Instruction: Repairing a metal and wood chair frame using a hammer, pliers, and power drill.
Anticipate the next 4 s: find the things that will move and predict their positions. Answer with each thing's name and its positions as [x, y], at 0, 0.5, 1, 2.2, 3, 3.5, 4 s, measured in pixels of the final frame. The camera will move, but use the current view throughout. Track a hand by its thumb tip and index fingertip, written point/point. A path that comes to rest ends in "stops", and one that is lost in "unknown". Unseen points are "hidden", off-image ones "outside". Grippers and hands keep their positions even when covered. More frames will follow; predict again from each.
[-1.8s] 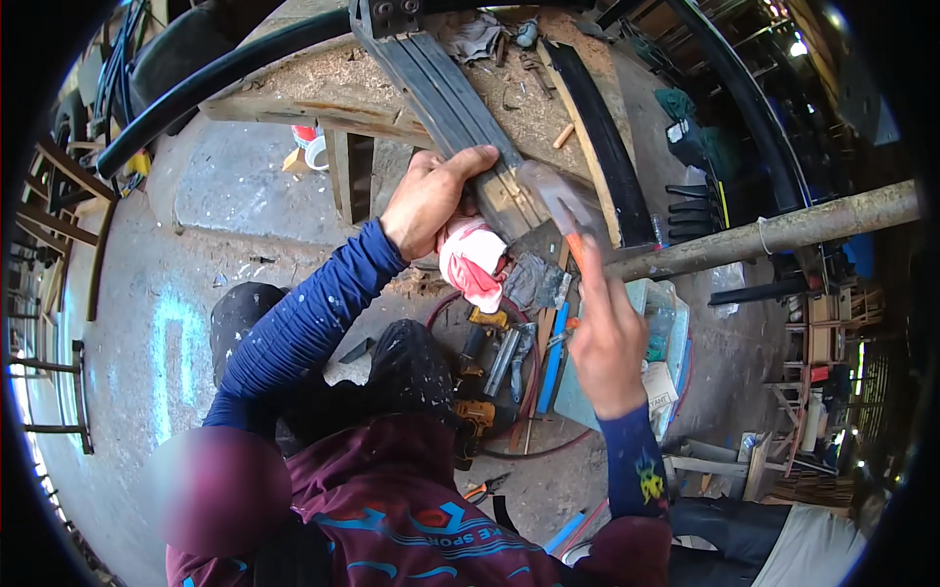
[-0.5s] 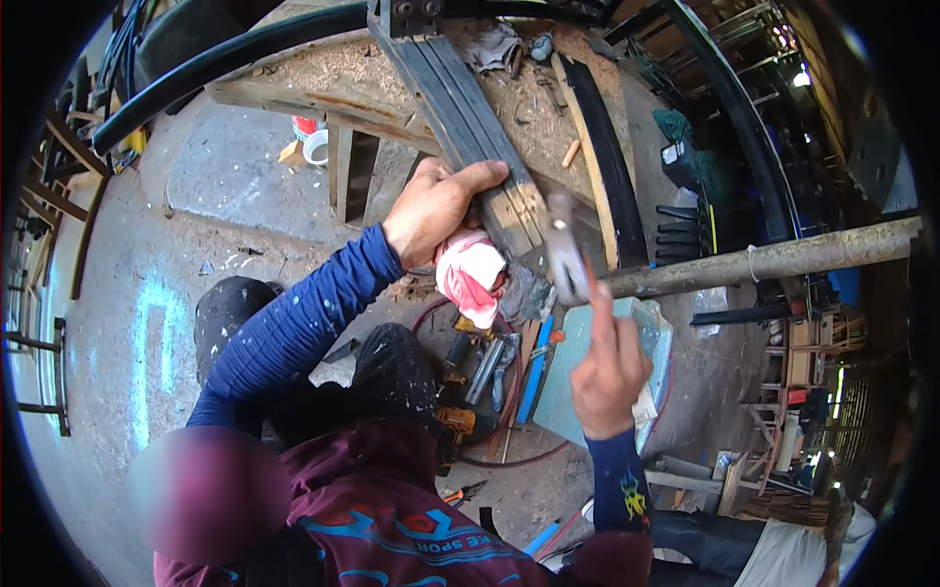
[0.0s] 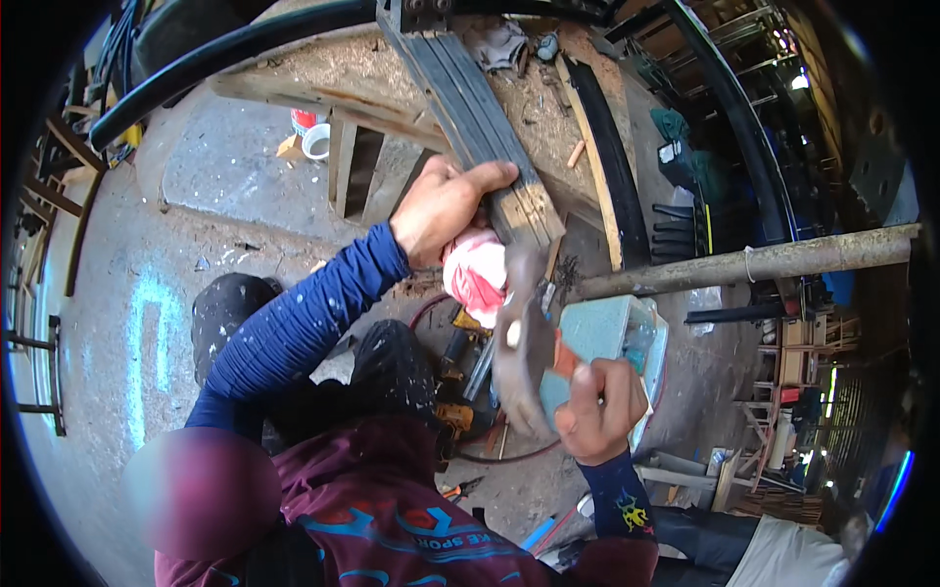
claw hammer with orange handle: [558, 357] [575, 341] [567, 326] [588, 269] [582, 282] [573, 353] [608, 269]
left hand: [513, 171]/[512, 194] [508, 171]/[506, 196] [521, 160]/[525, 169] [511, 167]/[514, 179] [516, 164]/[522, 176] [513, 173]/[521, 183] [514, 175]/[515, 189]
right hand: [586, 351]/[582, 315] [592, 360]/[586, 321] [590, 352]/[590, 317] [613, 332]/[601, 277] [605, 317]/[604, 281] [588, 360]/[598, 331] [627, 329]/[624, 272]

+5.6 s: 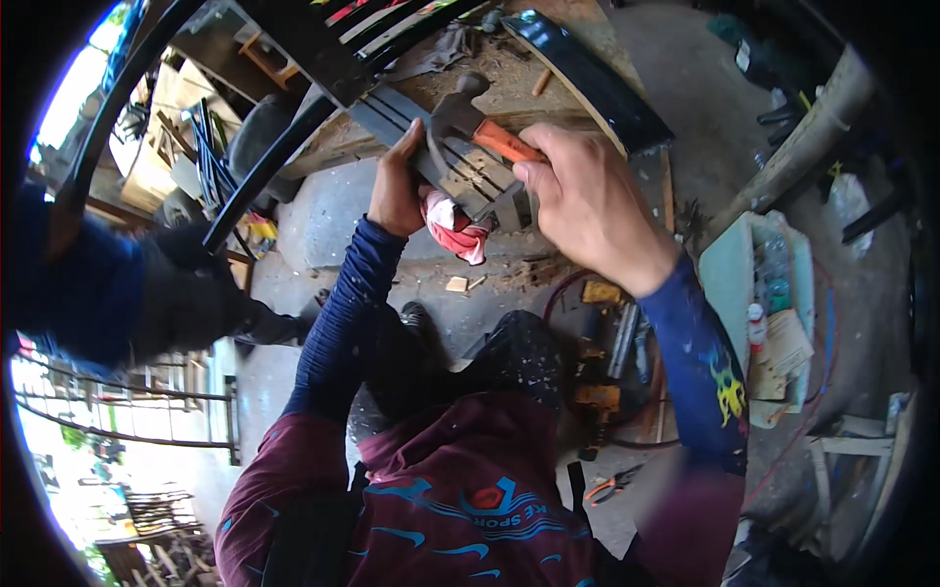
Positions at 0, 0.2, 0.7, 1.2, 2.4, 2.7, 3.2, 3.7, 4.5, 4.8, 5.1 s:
claw hammer with orange handle: [499, 141] [517, 134] [628, 406] [641, 410] [610, 425] stops
orange and black pliers: [609, 486] [609, 486] [609, 486] [609, 486] [449, 231] [594, 103] [536, 122] [546, 105] [579, 135] [575, 122] [562, 127]
left hand: [417, 125]/[456, 128] [413, 119]/[455, 134] [413, 137]/[428, 150] [356, 167]/[379, 162] [459, 150]/[465, 167] [463, 149]/[477, 157] [458, 150]/[472, 159] [462, 148]/[477, 154] [461, 150]/[472, 155] stops
right hand: [532, 167]/[536, 154] [541, 149]/[553, 145] [631, 412]/[636, 411] [642, 429]/[659, 428] [485, 222]/[419, 111] [573, 99]/[556, 50] [536, 111]/[511, 95] [547, 91]/[510, 76] [583, 160]/[602, 127] [563, 161]/[586, 152] [559, 172]/[556, 165]

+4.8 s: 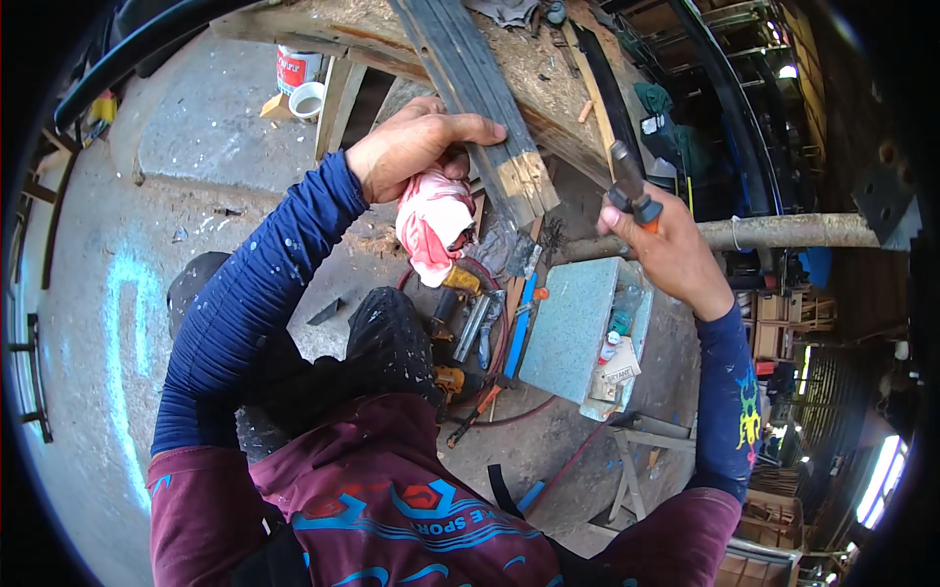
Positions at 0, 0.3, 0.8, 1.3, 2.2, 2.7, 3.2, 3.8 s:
orange and black pliers: [632, 191] [626, 190] [605, 152] [598, 157] [580, 212] [625, 185] [591, 156] [594, 159]
right hand: [603, 212]/[606, 206] [596, 219]/[582, 204] [618, 144]/[612, 111] [608, 146]/[614, 125] [577, 228]/[602, 212] [623, 202]/[614, 167] [613, 153]/[612, 129] [619, 149]/[617, 138]

